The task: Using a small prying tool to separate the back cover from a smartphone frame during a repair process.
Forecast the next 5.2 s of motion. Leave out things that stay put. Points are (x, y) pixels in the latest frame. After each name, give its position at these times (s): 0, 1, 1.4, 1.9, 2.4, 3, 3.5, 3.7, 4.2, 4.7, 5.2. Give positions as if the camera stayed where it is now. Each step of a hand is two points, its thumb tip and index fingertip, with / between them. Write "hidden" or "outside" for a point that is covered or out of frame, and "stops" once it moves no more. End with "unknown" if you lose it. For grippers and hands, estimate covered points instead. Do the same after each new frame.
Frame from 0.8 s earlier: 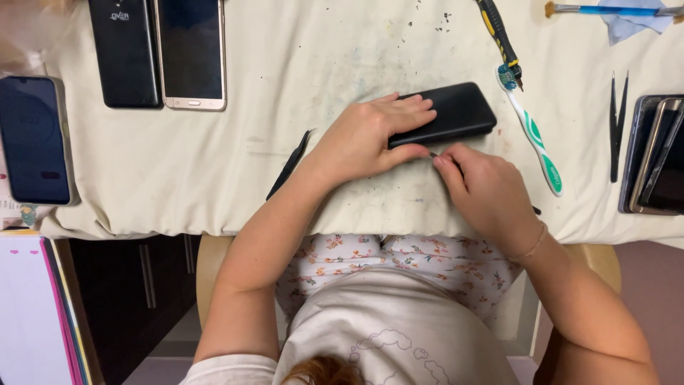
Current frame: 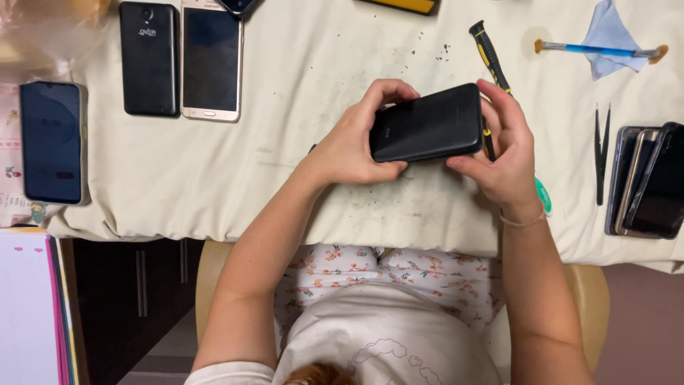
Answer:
black smartphone with loose back cover: (425, 124) (400, 110) (431, 89) (318, 78) (346, 73) (358, 74) (358, 74) (360, 72) (359, 75) (344, 75) (348, 79)
small black and yellow prying tool: (488, 141) (454, 118) (519, 102) (403, 137) (392, 138) (392, 127) (393, 127) (392, 127) (395, 127) (417, 110) (397, 116)
left hand: (404, 169)/(411, 96) (365, 155)/(391, 69) (400, 129)/(331, 22) (270, 63)/(324, 25) (321, 69)/(331, 28) (334, 70)/(360, 38) (333, 68)/(363, 44) (336, 72)/(358, 39) (334, 71)/(353, 35) (361, 93)/(295, 13) (380, 109)/(309, 21)
right hand: (442, 160)/(482, 85) (404, 152)/(434, 64) (459, 124)/(506, 41) (361, 155)/(373, 113) (357, 155)/(373, 99) (360, 149)/(375, 104) (367, 145)/(378, 103) (366, 148)/(381, 101) (365, 151)/(374, 106) (405, 109)/(399, 92) (392, 107)/(384, 96)

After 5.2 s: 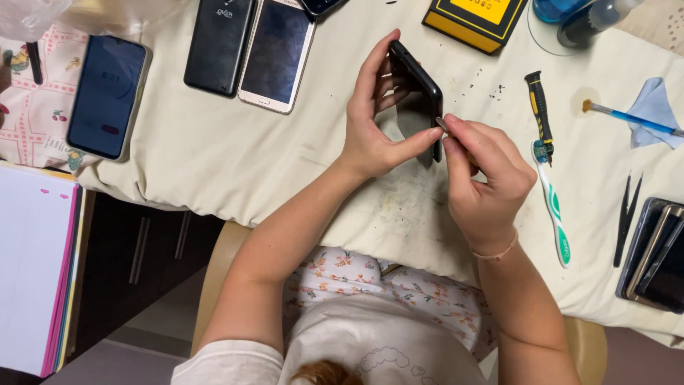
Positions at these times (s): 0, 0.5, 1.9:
black smartphone with loose back cover: (418, 98) (401, 111) (430, 117)
small black and yellow prying tool: (456, 142) (455, 148) (493, 147)
left hand: (441, 132)/(394, 38) (434, 127)/(372, 66) (438, 145)/(402, 61)
right hand: (453, 133)/(450, 121) (458, 139)/(454, 133) (477, 123)/(480, 117)

